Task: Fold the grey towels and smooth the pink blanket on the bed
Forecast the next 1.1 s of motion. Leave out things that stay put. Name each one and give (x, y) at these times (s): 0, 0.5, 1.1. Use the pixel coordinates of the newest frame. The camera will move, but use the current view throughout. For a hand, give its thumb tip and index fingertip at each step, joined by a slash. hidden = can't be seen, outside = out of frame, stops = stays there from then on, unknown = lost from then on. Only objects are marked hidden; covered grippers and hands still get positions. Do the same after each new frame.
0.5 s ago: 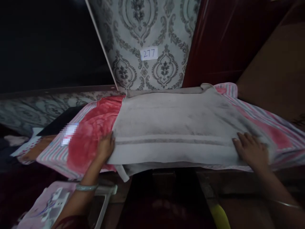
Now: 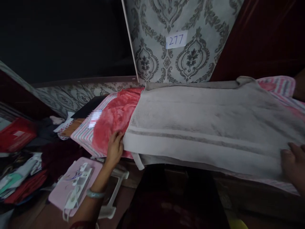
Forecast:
pink fleece blanket: (114, 121) (113, 125) (112, 129)

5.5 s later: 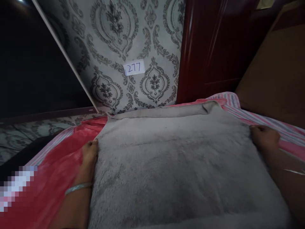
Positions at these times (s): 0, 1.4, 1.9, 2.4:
grey towel with woven bands: (176, 162) (156, 151) (163, 151) (160, 150)
right hand: (250, 125)/(244, 126) (196, 106)/(199, 101) (144, 122)/(139, 120) (117, 126)/(114, 121)

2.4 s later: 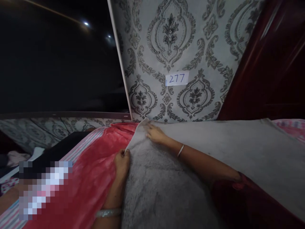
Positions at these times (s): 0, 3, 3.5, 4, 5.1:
grey towel with woven bands: (200, 178) (213, 195) (244, 212) (232, 207) (215, 200)
right hand: (147, 135)/(143, 128) outside outside outside (273, 174)/(264, 171)

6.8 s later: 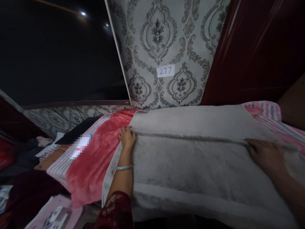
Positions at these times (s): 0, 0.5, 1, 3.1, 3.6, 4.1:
grey towel with woven bands: (191, 156) (190, 157) (189, 156) (194, 176) (189, 165) (187, 160)
left hand: (135, 133)/(132, 128) (125, 129)/(126, 127) (129, 134)/(131, 128) (100, 121)/(102, 117) unknown
right hand: (247, 145)/(243, 142) (248, 145)/(243, 142) (248, 144)/(244, 141) outside unknown

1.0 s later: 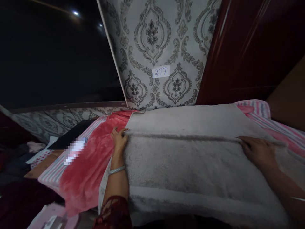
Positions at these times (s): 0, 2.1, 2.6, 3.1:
grey towel with woven bands: (186, 156) (191, 177) (186, 166) (184, 160)
left hand: (126, 136)/(128, 130) (93, 125)/(96, 120) unknown
right hand: (241, 141)/(237, 139) outside unknown

